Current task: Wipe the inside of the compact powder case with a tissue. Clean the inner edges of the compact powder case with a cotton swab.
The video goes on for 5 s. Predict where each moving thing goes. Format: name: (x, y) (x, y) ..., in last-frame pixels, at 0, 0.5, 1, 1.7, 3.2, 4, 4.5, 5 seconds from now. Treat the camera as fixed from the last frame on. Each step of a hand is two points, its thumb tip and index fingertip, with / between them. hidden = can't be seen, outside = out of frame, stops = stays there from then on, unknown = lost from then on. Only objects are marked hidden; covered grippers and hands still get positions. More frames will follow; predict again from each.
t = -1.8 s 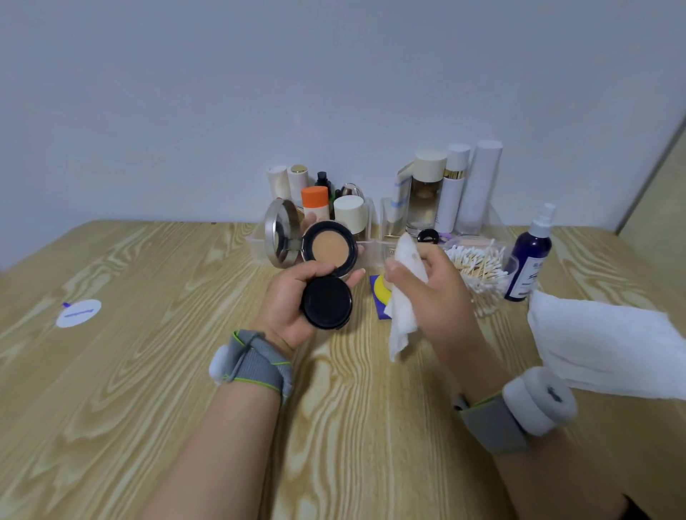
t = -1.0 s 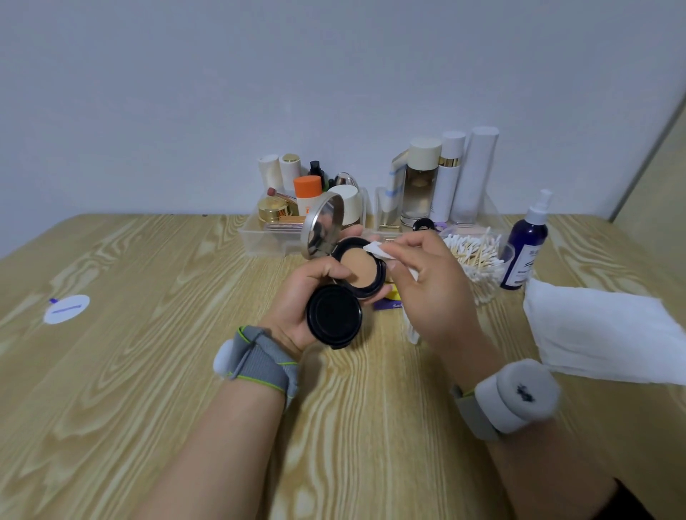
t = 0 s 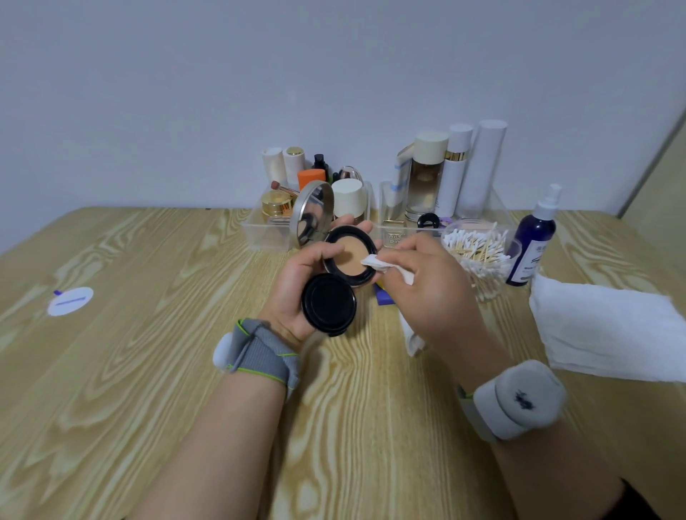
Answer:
round compact powder case with mirrored lid: (342, 258) (342, 259) (339, 257) (350, 260) (317, 248) (302, 238) (314, 241) (340, 246)
small stained white tissue: (399, 273) (391, 286) (392, 284) (392, 316) (390, 284) (374, 343) stops
left hand: (348, 249)/(362, 218) (334, 223)/(361, 224) (326, 221)/(356, 221) (348, 220)/(376, 228) (300, 207)/(333, 212) (301, 233)/(307, 211) (305, 228)/(328, 226) (351, 245)/(362, 236)
right hand: (391, 264)/(372, 251) (377, 278)/(356, 271) (375, 276)/(356, 271) (369, 277)/(349, 270) (396, 247)/(384, 239) (368, 298)/(350, 286) (394, 269)/(379, 266) (473, 241)/(449, 238)

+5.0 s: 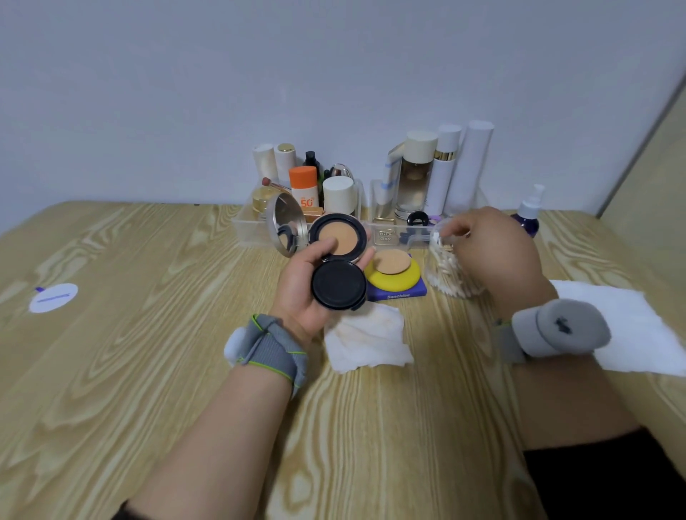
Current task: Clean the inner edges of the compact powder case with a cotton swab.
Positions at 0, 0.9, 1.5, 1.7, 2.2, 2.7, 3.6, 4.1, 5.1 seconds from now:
round compact powder case with mirrored lid: (331, 242) (336, 243) (342, 250) stops
wooden cotton swab: hidden (433, 213) (376, 237) (377, 238) (365, 245) (367, 244) (371, 243) (369, 244) (389, 239)
left hand: (342, 241)/(353, 233) (347, 243)/(347, 216) (362, 261)/(372, 225) (368, 271)/(380, 252) (360, 268)/(375, 258) (357, 267)/(375, 260) (359, 264)/(375, 254) (358, 265)/(374, 262) (355, 259)/(371, 227)
right hand: (461, 239)/(438, 236) (427, 210)/(422, 208) (374, 236)/(368, 232) (375, 236)/(368, 233) (360, 241)/(351, 237) (361, 241)/(352, 236) (365, 240)/(355, 237) (363, 243)/(355, 241) (383, 239)/(373, 240)

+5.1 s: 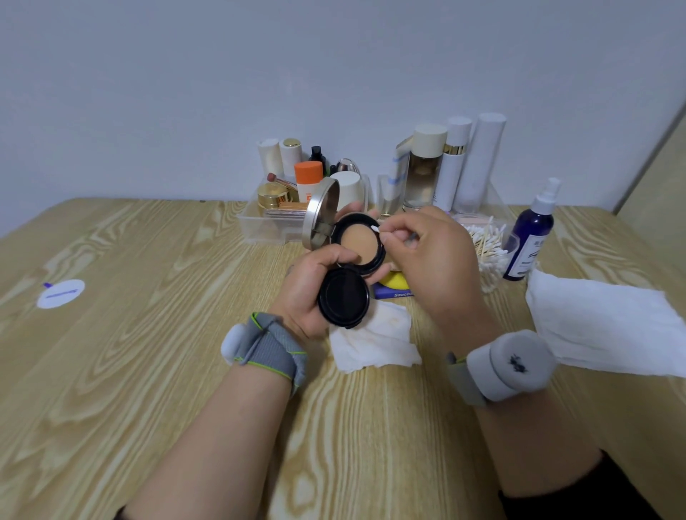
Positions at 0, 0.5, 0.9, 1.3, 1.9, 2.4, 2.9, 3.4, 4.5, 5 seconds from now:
wooden cotton swab: (397, 236) (398, 240) (395, 248) (391, 254) (380, 266) (387, 260) (387, 260) (370, 268) (378, 247) (383, 244)
left hand: (361, 256)/(378, 223) (361, 259)/(378, 222) (353, 255)/(362, 212) (348, 253)/(358, 217) (346, 255)/(362, 230) (349, 254)/(362, 232) (340, 226)/(353, 205) (325, 212)/(356, 210) (339, 213)/(379, 221) (339, 214)/(380, 220)
right hand: (390, 235)/(380, 236) (394, 240)/(384, 243) (394, 245)/(383, 249) (387, 252)/(376, 257) (378, 265)/(366, 269) (382, 258)/(372, 264) (378, 256)/(369, 263) (361, 266)/(354, 270) (370, 241)/(364, 241) (377, 239)/(368, 237)

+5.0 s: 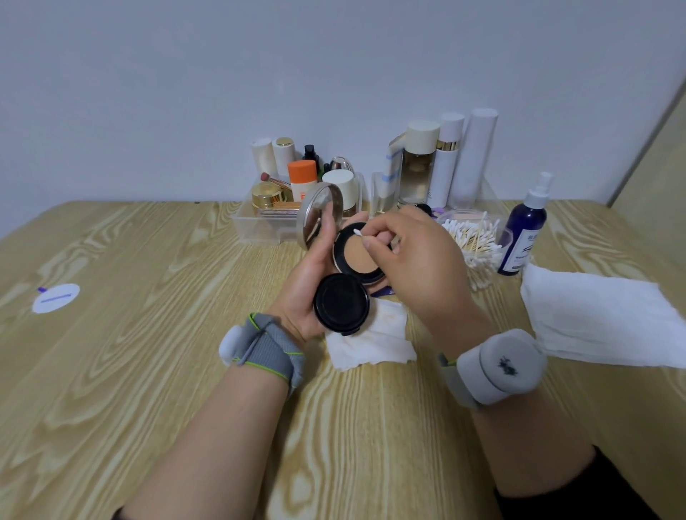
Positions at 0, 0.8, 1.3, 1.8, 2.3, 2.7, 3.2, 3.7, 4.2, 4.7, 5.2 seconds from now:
round compact powder case with mirrored lid: (349, 257) (348, 258) (322, 236) (304, 235) (305, 232) (332, 240) (326, 240) (316, 243) (310, 239) stops
wooden cotton swab: (376, 241) (368, 246) (391, 215) (343, 261) (347, 269) (387, 242) (388, 223) (372, 241) (353, 251) (357, 246) (353, 250)
left hand: (332, 212)/(374, 218) (329, 213)/(372, 219) (293, 205)/(332, 212) (276, 212)/(320, 216) (285, 218)/(326, 218) (314, 217)/(346, 213) (334, 228)/(345, 210) (323, 236)/(343, 230) (322, 240)/(335, 232) stops
right hand: (370, 236)/(362, 235) (362, 240)/(357, 240) (390, 214)/(382, 206) (314, 309)/(309, 263) (317, 289)/(312, 262) (359, 229)/(354, 231) (385, 212)/(369, 214) (364, 224)/(350, 238) (342, 250)/(331, 249) (344, 246)/(339, 245) (344, 249)/(338, 245)

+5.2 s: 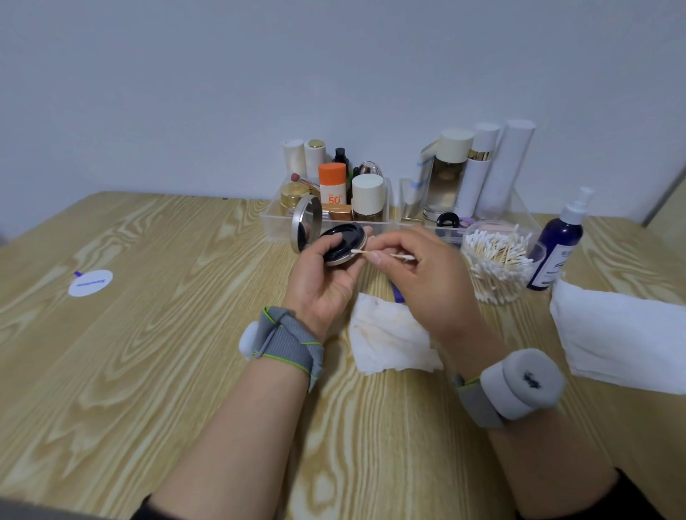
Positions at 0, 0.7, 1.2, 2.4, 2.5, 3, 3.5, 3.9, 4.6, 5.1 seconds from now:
wooden cotton swab: (384, 255) (383, 263) (386, 263) (375, 270) (379, 267) (392, 257) (394, 258) (401, 254) (395, 259) (396, 257)
right hand: (375, 253)/(370, 249) (374, 259)/(369, 259) (375, 258)/(372, 260) (367, 267)/(362, 268) (370, 263)/(365, 264) (381, 252)/(377, 254) (386, 251)/(381, 253) stops

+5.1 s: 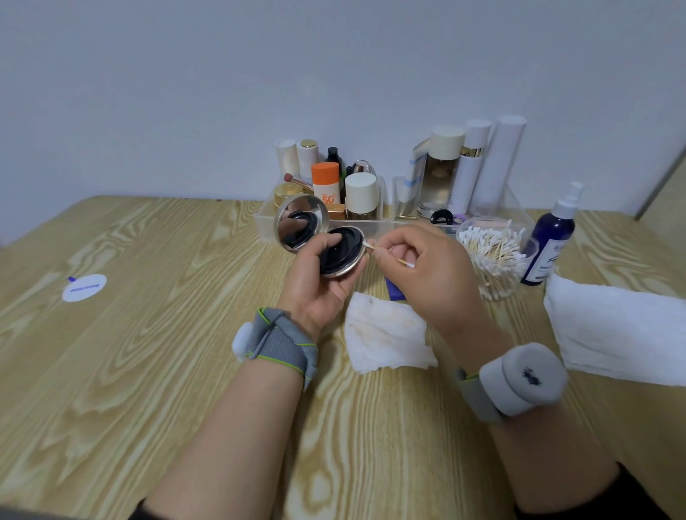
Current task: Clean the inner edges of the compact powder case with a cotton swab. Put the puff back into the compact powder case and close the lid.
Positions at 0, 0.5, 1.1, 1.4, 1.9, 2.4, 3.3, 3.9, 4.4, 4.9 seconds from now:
round compact powder case with mirrored lid: (334, 247) (332, 242) (333, 241) (335, 244) (332, 245) (331, 249) (330, 252) (335, 252) (349, 256) (356, 252)
wooden cotton swab: (389, 255) (371, 270) (379, 264) (390, 255) (411, 230) (400, 264) (379, 318) stops
round beige powder puff: hidden hidden hidden hidden (407, 263) (407, 263) (407, 263) (405, 261) (373, 252) (366, 265)
left hand: (346, 239)/(355, 237) (335, 238)/(357, 236) (336, 236)/(359, 232) (339, 239)/(359, 234) (337, 241)/(344, 233) (326, 223)/(336, 218) (326, 220)/(333, 229) (330, 221)/(339, 220) (354, 234)/(375, 231) (363, 251)/(374, 234)
right hand: (382, 250)/(378, 254) (364, 268)/(362, 272) (372, 259)/(368, 262) (385, 250)/(382, 253) (413, 229)/(402, 230) (396, 250)/(398, 248) (396, 256)/(398, 246) (396, 268)/(409, 235) (360, 266)/(366, 245) (354, 273)/(359, 255)

